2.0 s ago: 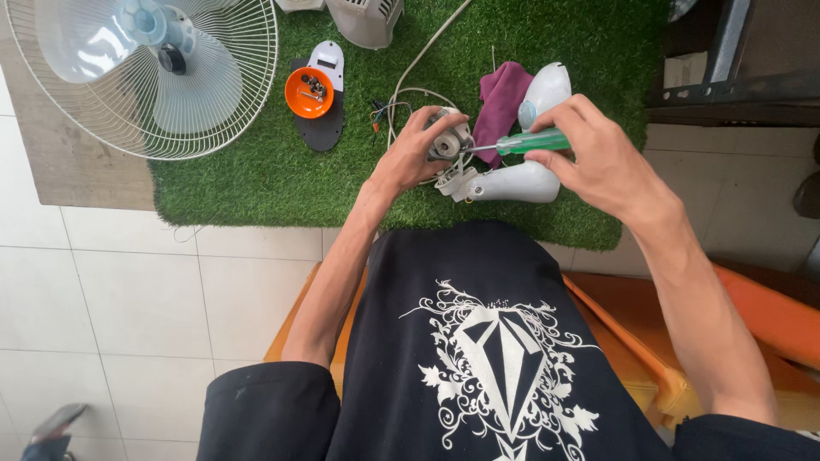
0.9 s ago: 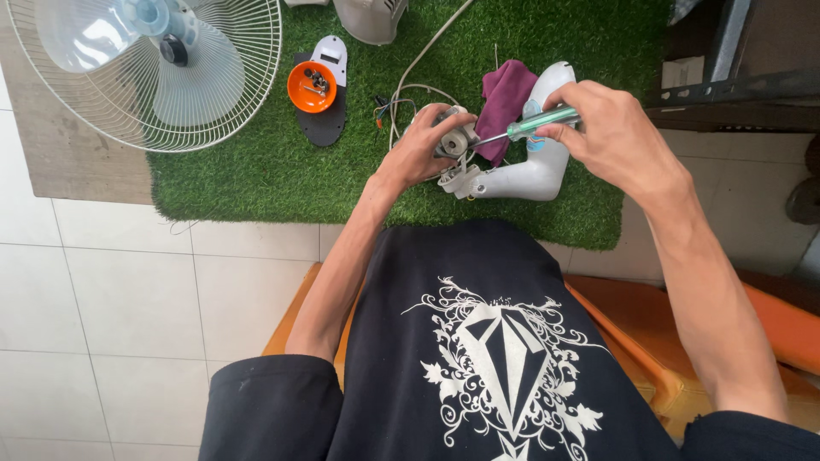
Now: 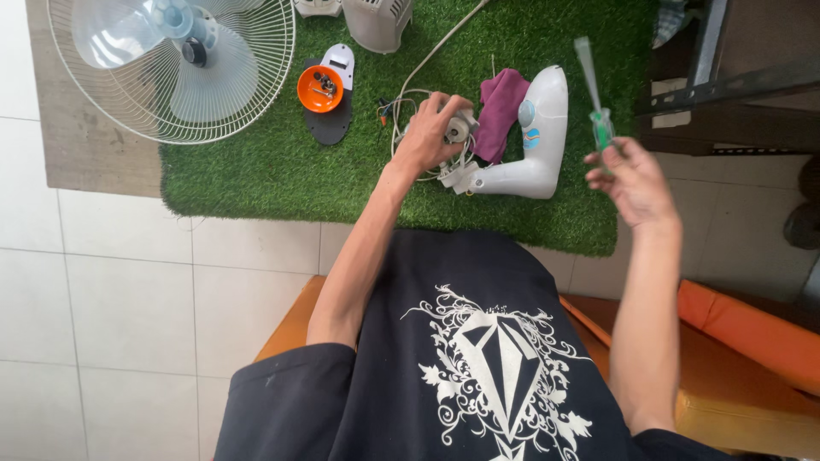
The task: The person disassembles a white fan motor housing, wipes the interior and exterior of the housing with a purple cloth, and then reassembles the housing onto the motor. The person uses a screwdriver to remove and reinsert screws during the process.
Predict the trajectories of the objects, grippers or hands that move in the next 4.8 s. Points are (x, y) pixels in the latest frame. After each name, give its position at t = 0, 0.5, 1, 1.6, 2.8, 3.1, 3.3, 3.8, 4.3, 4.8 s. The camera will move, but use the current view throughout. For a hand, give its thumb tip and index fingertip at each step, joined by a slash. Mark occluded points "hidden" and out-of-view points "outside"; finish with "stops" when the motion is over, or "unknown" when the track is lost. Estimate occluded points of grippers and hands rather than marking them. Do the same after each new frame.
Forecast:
green-handled screwdriver: (598, 115) (562, 134) (566, 119) (588, 84) (550, 79) (512, 106) (511, 104) (503, 112) (502, 102) (511, 89)
white fan stand with motor: (529, 174) (520, 161) (519, 153) (524, 141) (451, 71) (456, 61) (455, 57) (456, 62) (438, 66) (434, 57)
left hand: (461, 146)/(469, 106) (441, 141)/(449, 102) (426, 124)/(420, 68) (431, 118)/(412, 58) (426, 77)/(430, 45) (427, 60)/(438, 39) (405, 54)/(438, 50) (458, 82)/(442, 37) (448, 113)/(409, 34) (438, 107)/(406, 33)
right hand: (606, 147)/(600, 144) (542, 156)/(538, 153) (537, 150)/(538, 140) (532, 136)/(559, 132) (499, 136)/(519, 148) (472, 151)/(483, 164) (471, 153)/(482, 165) (464, 157)/(477, 166) (461, 148)/(477, 157) (456, 140)/(471, 140)

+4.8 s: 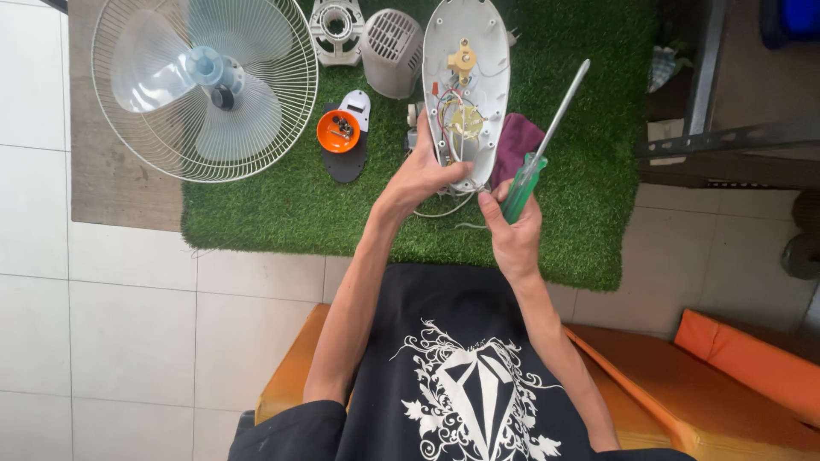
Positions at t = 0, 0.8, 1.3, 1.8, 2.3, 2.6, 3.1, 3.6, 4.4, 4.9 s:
green-handled screwdriver: (538, 154) (555, 138) (544, 141) (553, 138) (558, 139) (556, 152) (627, 140) outside (567, 97) (563, 111)
white fan stand with motor: (464, 120) (468, 115) (460, 107) (474, 111) (488, 115) (487, 114) (497, 120) (503, 147) (492, 142) (488, 142)
left hand: (467, 167)/(436, 96) (459, 150)/(436, 93) (453, 127)/(423, 81) (467, 129)/(428, 74) (478, 138)/(441, 82) (471, 138)/(443, 80) (465, 156)/(452, 88) (468, 184)/(469, 109) (469, 179)/(453, 109) (393, 165)/(386, 148)
right hand: (484, 197)/(498, 198) (504, 204)/(521, 194) (494, 196)/(510, 198) (501, 187)/(518, 196) (510, 189)/(522, 194) (502, 194)/(514, 192) (558, 185)/(575, 191) outside (541, 140)/(520, 125) (517, 150)/(515, 128)

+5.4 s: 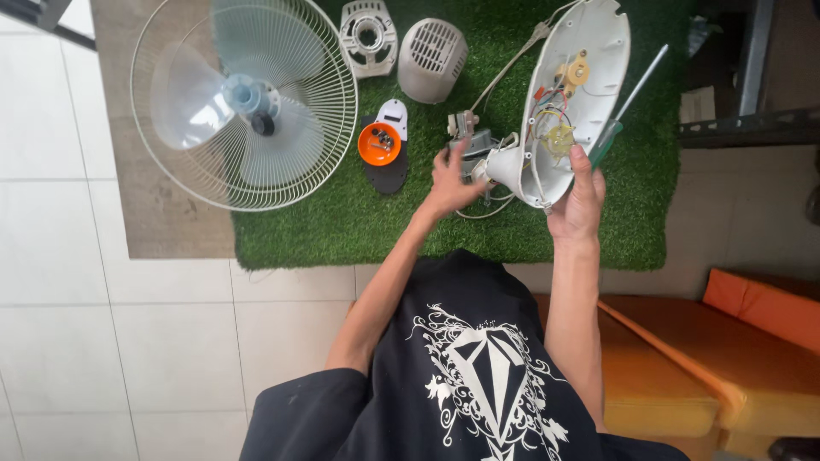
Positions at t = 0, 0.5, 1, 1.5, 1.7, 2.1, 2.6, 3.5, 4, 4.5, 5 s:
green-handled screwdriver: (618, 120) (602, 89) (613, 84) (648, 75) (640, 118) (583, 167) (590, 173) (616, 171) stops
white fan stand with motor: (551, 136) (551, 110) (563, 113) (578, 131) (583, 135) (575, 136) (545, 98) (548, 85) (625, 117) stops
purple cloth: (594, 190) (594, 190) (594, 190) (594, 190) (594, 190) (594, 190) (594, 190) (584, 136) (591, 97) (601, 101) (493, 205)
white vented motor housing: (432, 60) (432, 60) (432, 60) (432, 60) (432, 60) (432, 60) (432, 60) (432, 60) (432, 60) (414, 68) (427, 177)
left hand: (486, 183)/(465, 142) (486, 198)/(486, 150) (478, 193)/(482, 156) (475, 190)/(477, 154) (473, 191)/(472, 153) (509, 185)/(500, 139) (498, 156)/(488, 120) (523, 131)/(503, 113) (485, 93)/(450, 55) (437, 97)/(387, 52) (451, 196)/(384, 166)
right hand: (579, 151)/(567, 131) (580, 126)/(555, 115) (601, 122)/(565, 103) (623, 135)/(591, 115) (627, 141)/(597, 121) (605, 142)/(566, 135) (568, 191)/(580, 198) (573, 162)/(561, 154) (562, 142)/(573, 138) (566, 158)/(577, 146) (451, 198)/(455, 170)

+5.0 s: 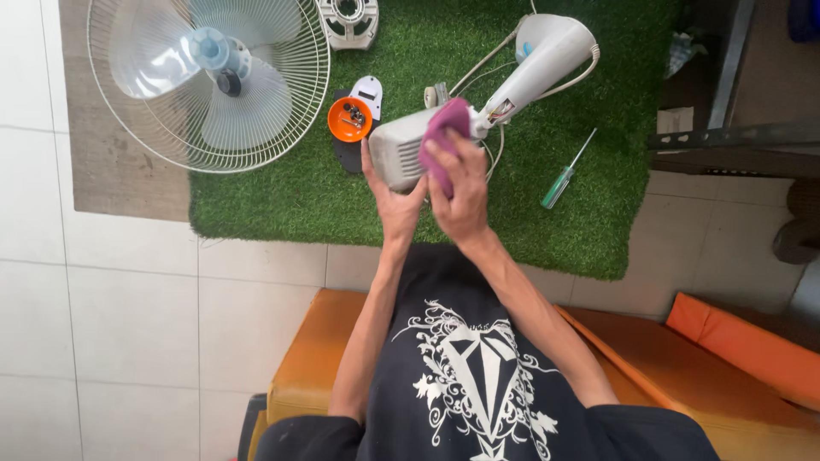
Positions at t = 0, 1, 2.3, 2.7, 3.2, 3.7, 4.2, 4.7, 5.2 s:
purple cloth: (443, 138) (534, 187) (551, 123) (532, 122) (544, 134) (528, 169) (525, 171) (563, 149) (553, 143)
white vented motor housing: (407, 151) (467, 188) (477, 154) (451, 140) (461, 142) (447, 136) (452, 124) (489, 148) (467, 152)
left hand: (432, 175)/(365, 139) (451, 192)/(429, 176) (458, 186)/(429, 147) (459, 152)/(425, 109) (450, 155)/(422, 122) (408, 123)/(422, 108) (401, 119)/(445, 111) (450, 122)/(444, 101) (440, 130)/(449, 128)
right hand: (431, 175)/(436, 146) (507, 184)/(519, 166) (533, 122)/(531, 94) (484, 168)/(508, 129) (518, 142)/(534, 94) (513, 152)/(508, 114) (514, 152)/(501, 115) (522, 147)/(536, 113) (520, 142)/(527, 105)

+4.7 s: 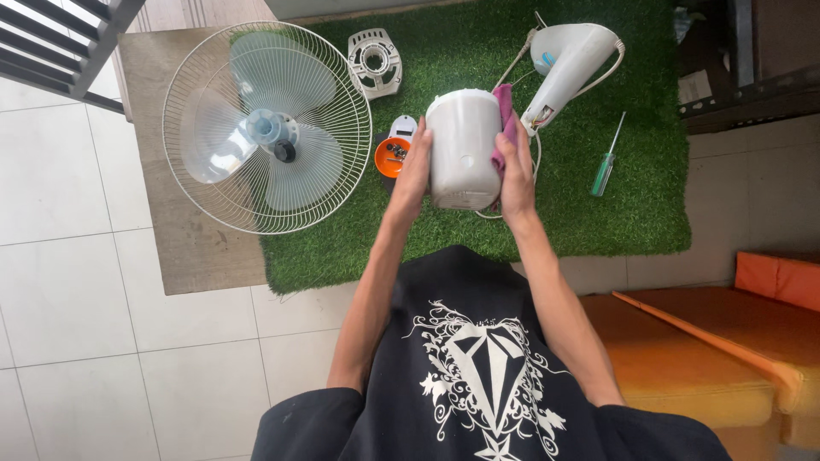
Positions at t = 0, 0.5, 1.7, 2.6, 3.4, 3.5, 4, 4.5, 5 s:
purple cloth: (505, 124) (492, 120) hidden (485, 212) (485, 201) (499, 207) (486, 177) (461, 105) (461, 103)
white vented motor housing: (464, 149) (449, 159) (488, 185) (477, 189) (472, 189) (480, 187) (454, 116) (453, 43) (441, 46)
left hand: (430, 136)/(426, 121) (423, 145)/(436, 145) (484, 234)/(448, 162) (477, 233)/(453, 162) (474, 233)/(455, 156) (475, 230)/(457, 153) (464, 164)/(411, 98) (450, 93)/(415, 50) (419, 115)/(389, 87)
right hand: (496, 143)/(507, 112) (492, 138)/(495, 106) (466, 209)/(459, 208) (493, 207)/(481, 208) (503, 201)/(491, 207) (515, 196)/(498, 203) (484, 133)/(480, 127) (478, 65)/(488, 59) (469, 52)/(495, 51)

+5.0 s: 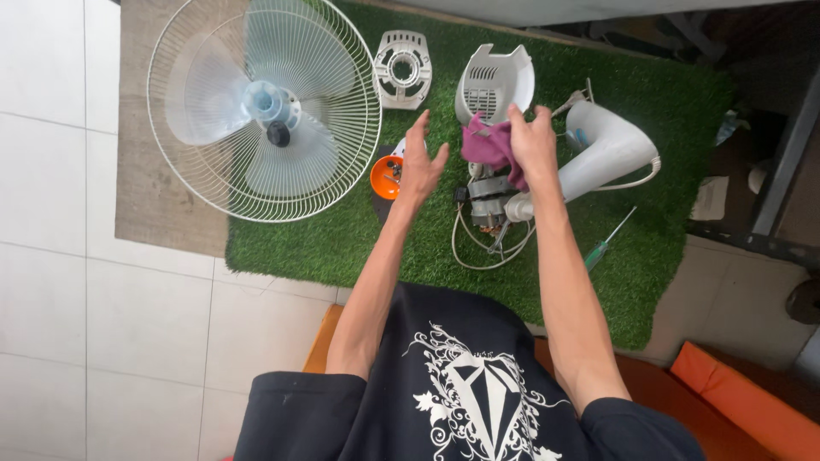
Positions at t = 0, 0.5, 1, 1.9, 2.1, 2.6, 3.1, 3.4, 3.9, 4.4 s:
purple cloth: (491, 146) (467, 177) (449, 220) (463, 226) (459, 229) (465, 262) (483, 267) (499, 252) (493, 232) (486, 240)
white motor front cover plate: (402, 69) (402, 69) (418, 60) (447, 203) (447, 216) (469, 222) (479, 242) (471, 242) (462, 226) (461, 226)
left hand: (446, 146)/(424, 110) (414, 133)/(398, 106) (421, 89)/(425, 64) (420, 190)/(429, 172) (434, 218)/(439, 191) (426, 211)/(442, 194) (435, 223)/(467, 211) (437, 228)/(468, 214) (460, 227)/(469, 218) (464, 227)/(469, 206)
right hand: (514, 103)/(539, 104) (486, 143)/(494, 138) (456, 190)/(461, 184) (449, 216)/(463, 189) (449, 228)/(456, 204) (436, 281)/(441, 261) (468, 271)/(481, 256) (488, 265)/(495, 248) (473, 251)/(483, 237) (478, 244)/(487, 227)

